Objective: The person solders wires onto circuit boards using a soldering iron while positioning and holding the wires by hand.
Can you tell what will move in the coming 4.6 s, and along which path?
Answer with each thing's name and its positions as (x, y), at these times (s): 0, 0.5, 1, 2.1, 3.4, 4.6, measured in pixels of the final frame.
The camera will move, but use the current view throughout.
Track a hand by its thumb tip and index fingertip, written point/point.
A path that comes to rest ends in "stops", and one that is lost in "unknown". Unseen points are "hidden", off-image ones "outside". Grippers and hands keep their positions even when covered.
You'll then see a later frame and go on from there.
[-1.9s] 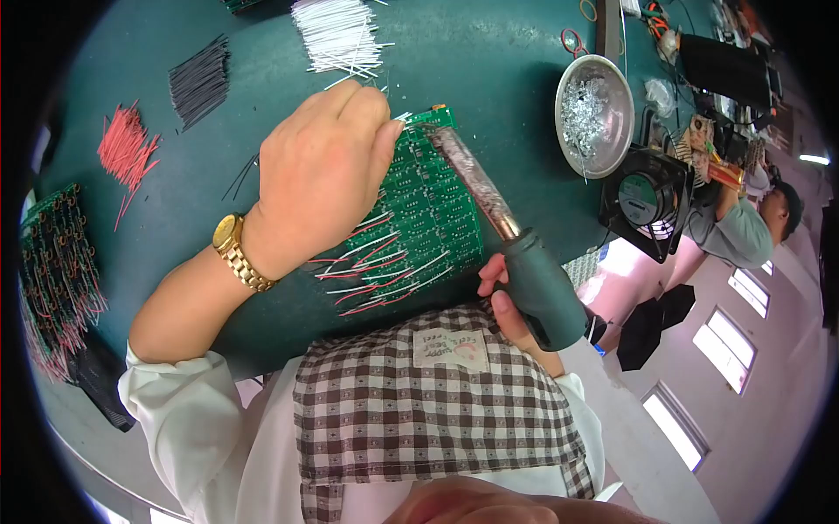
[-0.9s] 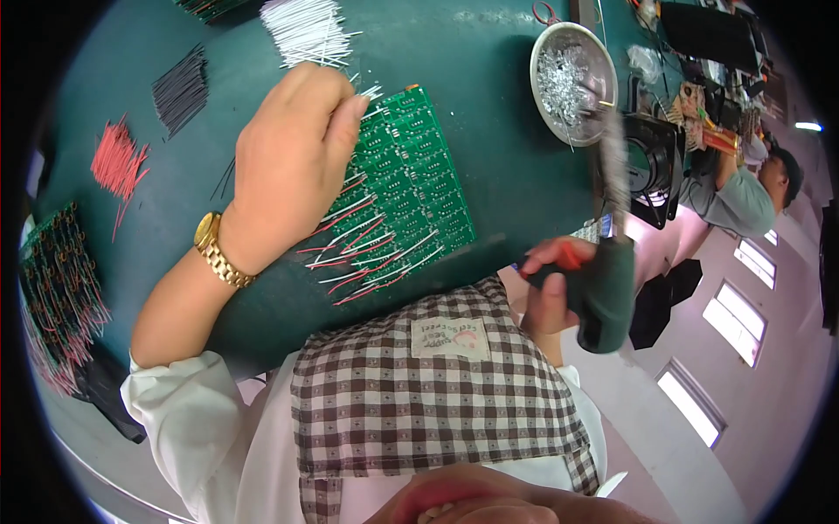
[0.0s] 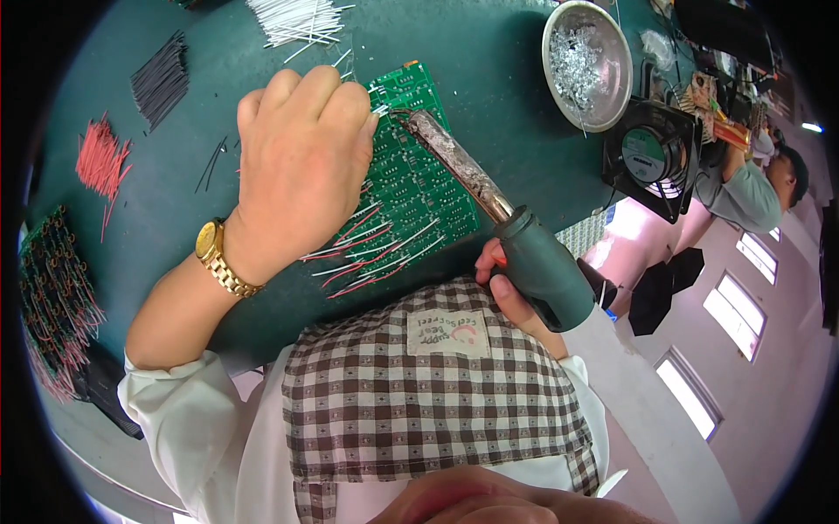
green soldering gun: (523, 232) (552, 240) (535, 235) (562, 248) (489, 197) (512, 204)
small bunch of white wires: (380, 111) (380, 112) (380, 112) (382, 112) (373, 77) (403, 80)
right hand: (485, 280)/(488, 255) (492, 283)/(504, 258) (500, 278)/(501, 242) (511, 286)/(512, 247) (451, 241)/(454, 209) (464, 247)/(476, 220)

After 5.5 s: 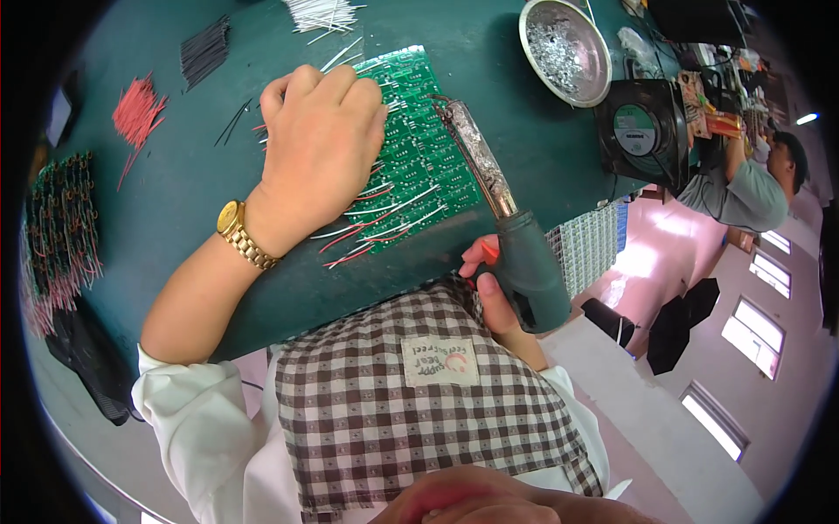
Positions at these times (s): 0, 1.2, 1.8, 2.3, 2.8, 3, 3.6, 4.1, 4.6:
green soldering gun: (516, 234) (484, 237) (487, 239) (486, 243) (483, 234) (484, 230) (612, 237) (630, 219) (546, 230)
small bunch of white wires: (392, 107) (384, 111) (386, 113) (387, 117) (388, 117) (385, 118) (380, 112) (382, 114) (378, 123)
left hand: (377, 113)/(366, 113) (370, 120)/(361, 117) (372, 122)/(366, 117) (373, 122)/(366, 120) (373, 122)/(365, 121) (370, 120)/(362, 118) (371, 121)/(361, 120) (370, 117)/(358, 119) (352, 105)/(342, 105)
right hand: (475, 278)/(477, 248) (455, 278)/(458, 242) (447, 275)/(460, 250) (447, 275)/(458, 249) (447, 274)/(459, 243) (447, 270)/(449, 253) (556, 280)/(570, 228) (557, 222)/(575, 193) (493, 260)/(506, 221)

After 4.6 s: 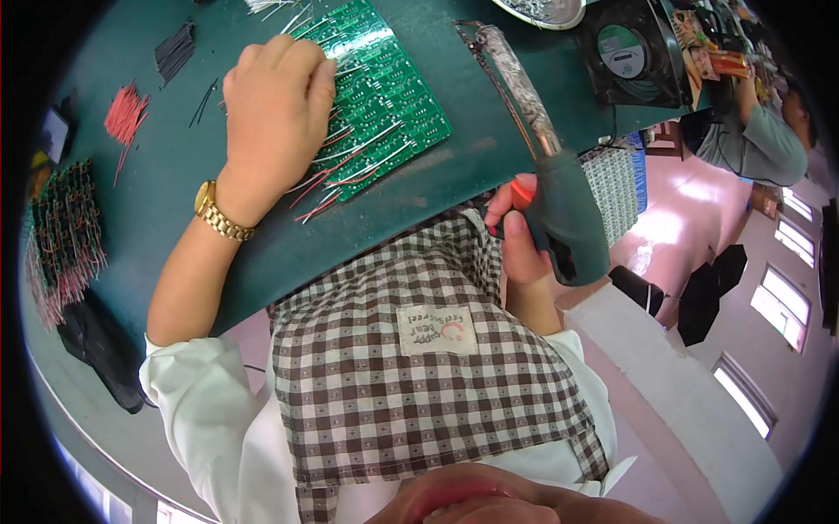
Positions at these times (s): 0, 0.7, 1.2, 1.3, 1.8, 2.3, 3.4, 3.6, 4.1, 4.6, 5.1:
green soldering gun: (560, 176) (495, 205) (492, 204) (491, 204) (530, 201) (518, 207) (505, 216) (503, 222) (496, 223) (522, 215) (516, 207)
small bunch of white wires: (360, 80) (357, 94) (362, 91) (362, 89) (367, 91) (367, 90) (369, 98) stops
left hand: (330, 66)/(320, 67) (341, 103)/(336, 98) (345, 103)/(340, 94) (345, 103)/(340, 94) (349, 104)/(343, 98) (350, 99)/(345, 93) (353, 108)/(339, 110) (354, 114)/(339, 112) (351, 110)/(338, 112) (355, 111)/(339, 113) (345, 110)/(334, 110)
right hand: (504, 214)/(514, 169) (452, 249)/(460, 211) (451, 256)/(453, 226) (451, 257)/(454, 227) (476, 240)/(480, 219) (486, 237)/(480, 218) (464, 254)/(466, 227) (462, 265)/(462, 239) (459, 269)/(464, 232) (475, 252)/(483, 223) (473, 246)/(481, 209)

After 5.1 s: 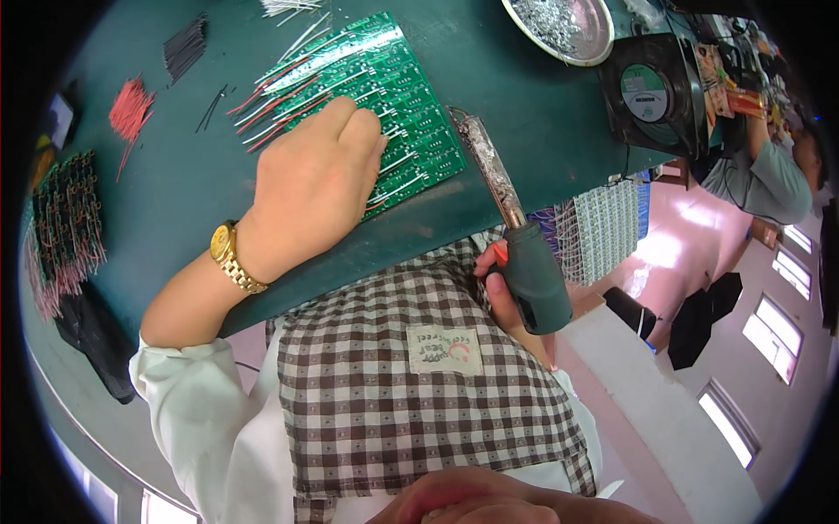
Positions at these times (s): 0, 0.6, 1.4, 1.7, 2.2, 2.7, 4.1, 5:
green soldering gun: (526, 244) (537, 219) (526, 197) (522, 197) (526, 205) (516, 208) (531, 190) (522, 182)
small bunch of white wires: (393, 134) (281, 8) hidden hidden hidden hidden hidden hidden
small bunch of black wires: hidden hidden hidden hidden (191, 47) (215, 51) (355, 57) (348, 56)
left hand: (374, 142)/(362, 142) (280, 14)/(263, 10) (202, 55)/(190, 50) (201, 61)/(194, 58) (197, 54)/(192, 52) (217, 56)/(213, 50) (341, 72)/(323, 70) (337, 71)/(322, 66)
right hand: (483, 277)/(493, 243) (497, 257)/(499, 243) (493, 237)/(497, 211) (486, 239)/(491, 212) (485, 239)/(489, 212) (483, 252)/(484, 221) (483, 259)/(493, 215) (476, 250)/(476, 225)

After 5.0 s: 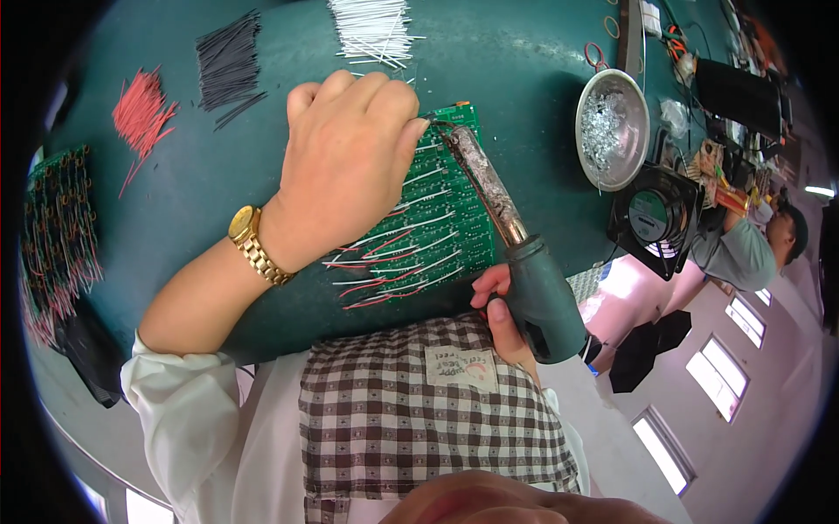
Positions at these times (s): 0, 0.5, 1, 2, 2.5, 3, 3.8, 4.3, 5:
green soldering gun: (530, 258) (547, 259) (553, 255) (541, 283) (531, 276) (528, 274) (667, 332) (573, 296) (524, 289)
small bunch of black wires: (430, 119) (428, 117) (426, 116) (429, 144) (431, 148) (434, 147) (432, 149) (436, 166) (443, 170)
left hand: (413, 128)/(405, 122) (408, 123)/(400, 120) (407, 121)/(401, 119) (413, 151)/(409, 144) (409, 155)/(410, 141) (410, 156)/(410, 140) (413, 153)/(410, 141) (421, 165)/(424, 152) (432, 170)/(413, 172)
right hand: (484, 300)/(487, 281) (502, 305)/(517, 257) (507, 300)/(510, 262) (497, 328)/(504, 289) (488, 315)/(494, 295) (484, 315)/(491, 293) (609, 314)/(621, 285) (522, 317)/(527, 289) (480, 322)/(485, 294)

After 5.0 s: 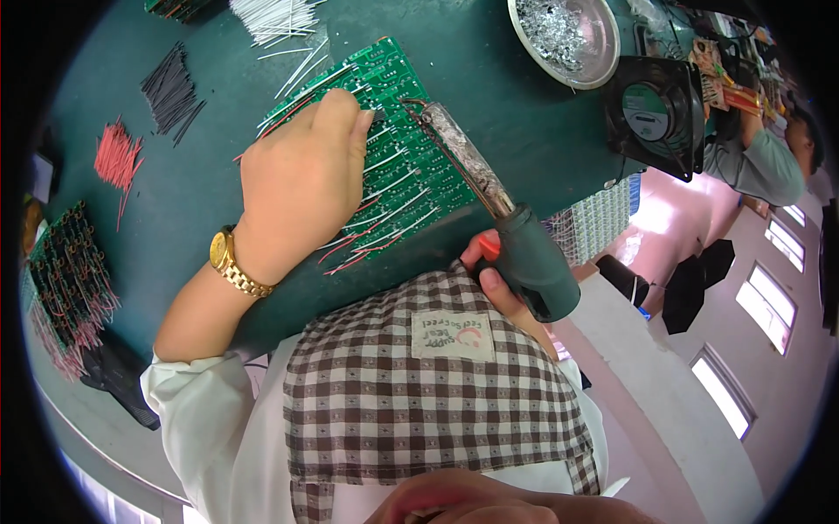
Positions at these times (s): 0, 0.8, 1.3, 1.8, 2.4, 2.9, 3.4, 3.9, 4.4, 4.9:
green soldering gun: (520, 229) (503, 235) (508, 236) (505, 236) (521, 231) (515, 227) (524, 243) (510, 244) (513, 243) (518, 249)
small bunch of black wires: (378, 117) (380, 115) (380, 116) (381, 119) (379, 118) (376, 120) (382, 136) stops
left hand: (366, 120)/(345, 127) (367, 125)/(349, 137) (356, 126)/(349, 137) (356, 126)/(348, 140) (355, 125)/(348, 139) (359, 123)/(348, 136) (368, 142)/(351, 147) stops
right hand: (476, 275)/(476, 242) (457, 287)/(467, 243) (461, 286)/(470, 242) (459, 285)/(471, 243) (473, 278)/(478, 247) (474, 271)/(474, 251) (479, 277)/(481, 247) (469, 285)/(469, 256) (475, 286)/(478, 256) (481, 285)/(481, 256)

